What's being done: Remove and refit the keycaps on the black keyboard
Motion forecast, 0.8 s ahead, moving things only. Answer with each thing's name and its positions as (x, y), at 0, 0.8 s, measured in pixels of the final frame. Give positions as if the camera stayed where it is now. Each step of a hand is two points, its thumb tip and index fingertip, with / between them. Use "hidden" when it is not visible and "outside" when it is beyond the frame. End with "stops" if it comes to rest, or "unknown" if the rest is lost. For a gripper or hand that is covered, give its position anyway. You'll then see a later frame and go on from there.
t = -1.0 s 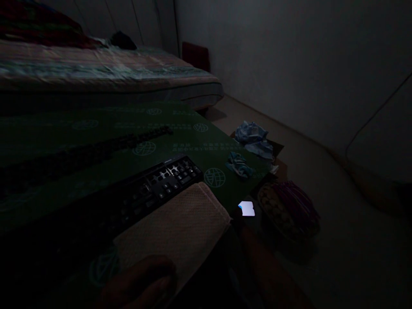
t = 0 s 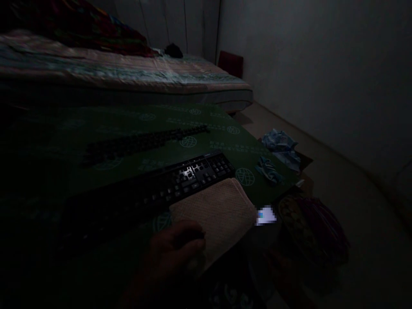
left hand: (203, 240)/(202, 234) (190, 239)/(186, 237)
right hand: (263, 255)/(259, 258) (186, 262)/(186, 242)

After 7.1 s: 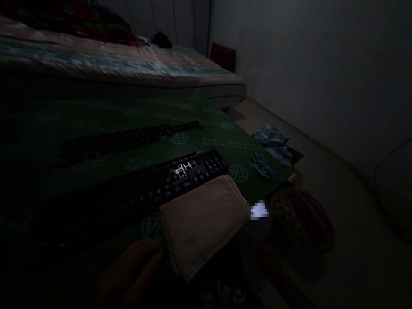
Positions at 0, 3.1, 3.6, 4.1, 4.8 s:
right hand: (253, 244)/(248, 245) (257, 237)/(254, 230) unknown

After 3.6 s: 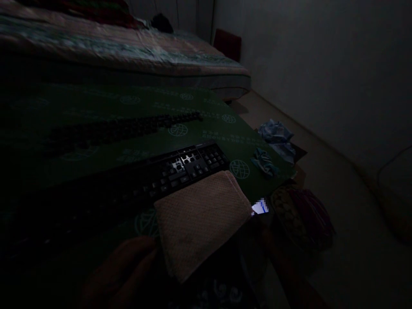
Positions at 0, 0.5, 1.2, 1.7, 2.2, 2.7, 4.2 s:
wire keycap puller: hidden hidden hidden (212, 186) (102, 213) (105, 169) (157, 151)

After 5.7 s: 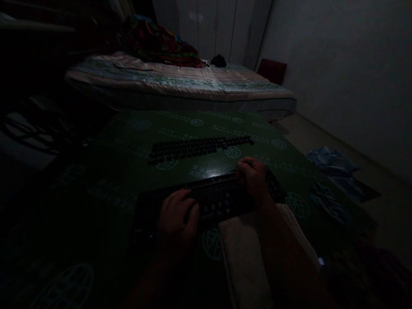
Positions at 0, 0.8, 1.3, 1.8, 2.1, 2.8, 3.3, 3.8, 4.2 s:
wire keycap puller: (239, 172) (237, 177) (229, 177) (228, 177) (228, 177) (228, 174) (229, 176) stops
left hand: (196, 205)/(197, 202) (200, 210)/(203, 208) (202, 211)/(205, 209) (203, 212)/(207, 210) (206, 211)/(211, 211) (222, 204)/(226, 198) (222, 202)/(227, 195) stops
right hand: (238, 164)/(239, 169) (233, 181)/(233, 185) (225, 184)/(226, 190) (224, 186)/(223, 192) (223, 188)/(222, 192) (224, 187)/(222, 190) (224, 188)/(222, 191) (225, 187)/(224, 190) (227, 184)/(226, 187)

